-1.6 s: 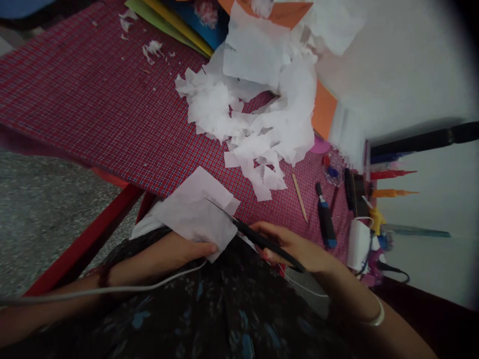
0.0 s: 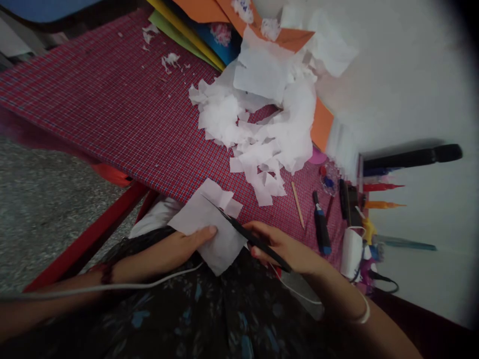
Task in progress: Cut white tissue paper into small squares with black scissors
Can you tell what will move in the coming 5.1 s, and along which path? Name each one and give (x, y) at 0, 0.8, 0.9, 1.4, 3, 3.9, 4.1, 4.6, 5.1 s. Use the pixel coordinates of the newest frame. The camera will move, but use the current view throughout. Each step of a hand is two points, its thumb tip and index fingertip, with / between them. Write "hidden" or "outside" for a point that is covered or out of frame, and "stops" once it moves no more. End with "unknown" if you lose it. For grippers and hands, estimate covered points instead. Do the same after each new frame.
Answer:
black scissors: (241, 229) (234, 222) (234, 222) (271, 223) (250, 242) (245, 243) (241, 240) (240, 240) (236, 236)
white tissue paper sheet: (209, 223) (208, 227) (207, 227) (191, 203) (205, 213) (210, 219) (211, 220) (212, 222) (212, 226)
left hand: (218, 226)/(220, 234) (217, 229)/(221, 237) (217, 229)/(221, 237) (205, 211)/(202, 233) (221, 231)/(207, 251) unknown
right hand: (246, 256)/(235, 240) (242, 250)/(233, 235) (240, 246)/(234, 235) (281, 248)/(260, 228) (258, 274)/(243, 248) (255, 279)/(238, 249) (255, 275)/(235, 249) (252, 279)/(234, 249) (253, 269)/(235, 249)

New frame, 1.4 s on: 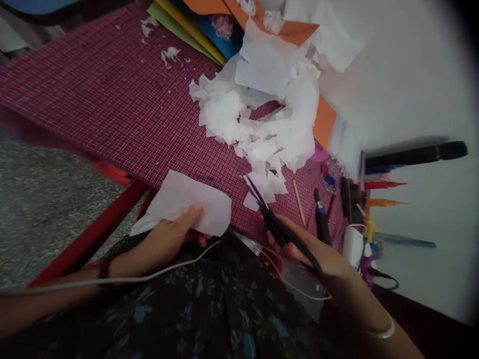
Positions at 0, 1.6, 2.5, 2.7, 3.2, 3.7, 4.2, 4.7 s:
black scissors: (272, 221) (251, 240) (246, 241) (242, 238) (241, 238) (237, 235) (242, 225) (275, 170)
white tissue paper sheet: (192, 201) (206, 211) (211, 217) (212, 218) (213, 220) (213, 224) (201, 211) (263, 133)
left hand: (205, 209)/(203, 231) (222, 229)/(208, 249) unknown
right hand: (282, 247)/(261, 226) (259, 272)/(244, 246) (257, 277)/(239, 247) (256, 273)/(236, 247) (253, 277)/(235, 247) (255, 267)/(236, 247) (266, 266)/(235, 236) (266, 202)/(271, 161)

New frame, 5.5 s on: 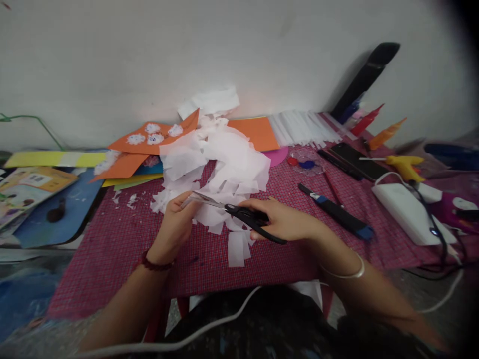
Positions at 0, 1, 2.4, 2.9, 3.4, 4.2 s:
black scissors: (239, 212) (243, 210) (261, 172) (258, 180) (271, 324) (259, 301)
white tissue paper sheet: (182, 157) (182, 157) (181, 154) (148, 153) (167, 202) (196, 274)
left hand: (205, 198)/(204, 198) (208, 200)/(212, 197) (204, 173)/(196, 142) (151, 135)/(163, 144) unknown
right hand: (246, 240)/(235, 212) (250, 234)/(241, 216) (270, 188)/(255, 186) (268, 196)/(253, 191) outside/(257, 312) (276, 340)/(255, 295)

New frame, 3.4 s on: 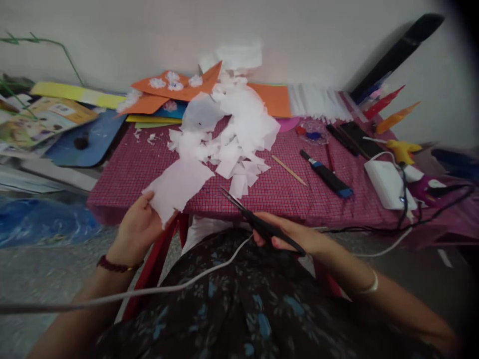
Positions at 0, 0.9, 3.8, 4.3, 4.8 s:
black scissors: (256, 221) (248, 219) (239, 225) (237, 227) (235, 223)
white tissue paper sheet: (186, 135) (195, 204) hidden hidden (196, 210)
right hand: (273, 246)/(246, 222) (257, 233)/(246, 221) (242, 237)/(237, 234) (235, 238)/(236, 235) (237, 232)/(238, 238)

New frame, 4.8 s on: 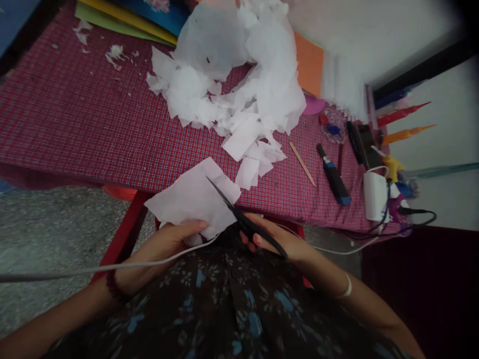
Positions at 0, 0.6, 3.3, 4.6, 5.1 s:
black scissors: (243, 219) (237, 212) (260, 242) (254, 239) (246, 226)
white tissue paper sheet: (195, 198) (194, 207) (208, 201) (210, 208) (209, 210)
left hand: (213, 223)/(217, 215) (219, 228)/(223, 219) (221, 220)/(227, 218) (224, 219)/(224, 207) (227, 224)/(226, 213)
right hand: (253, 239)/(240, 234) (241, 227)/(235, 228) (269, 266)/(252, 246) (265, 263)/(246, 247) (252, 248)/(239, 233)

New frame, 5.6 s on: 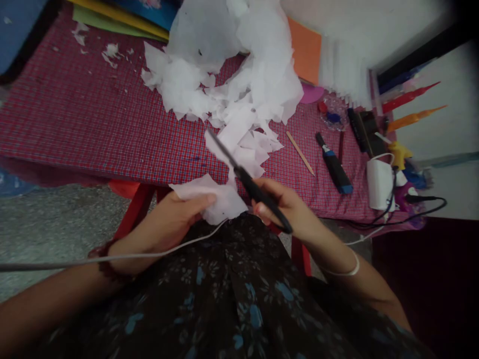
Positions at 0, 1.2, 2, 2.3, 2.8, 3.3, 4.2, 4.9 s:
black scissors: (247, 182) (248, 172) (253, 189) (252, 187) (250, 186) (249, 185) (309, 89) (346, 72)
white tissue paper sheet: (211, 197) (194, 141) (199, 143) (214, 159) (216, 163) (221, 171) (192, 180) (227, 126)
left hand: (222, 196)/(223, 187) (210, 146)/(209, 144) (207, 150)/(200, 125) (220, 166)/(210, 134) (225, 164)/(217, 141) (220, 157)/(211, 164) (200, 167)/(193, 174) (232, 103)/(226, 107)
right hand: (251, 207)/(241, 190) (266, 195)/(242, 183) (257, 217)/(241, 189) (265, 217)/(240, 190) (262, 210)/(244, 195) (265, 208)/(241, 192) (344, 101)/(279, 117) (370, 96)/(311, 91)

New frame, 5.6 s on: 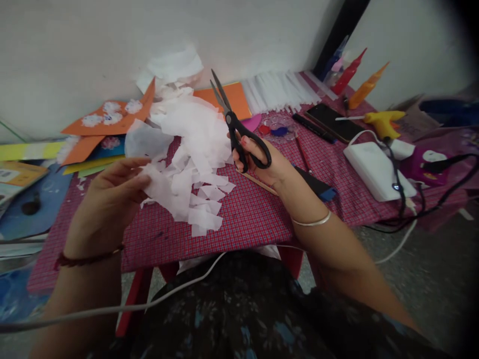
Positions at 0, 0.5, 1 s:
black scissors: (233, 125) (238, 121) (247, 119)
left hand: (154, 177)/(150, 161) (169, 189)/(166, 177) (188, 159)/(188, 142)
right hand: (239, 136)/(231, 143) (245, 133)/(238, 141) (249, 129)/(245, 139)

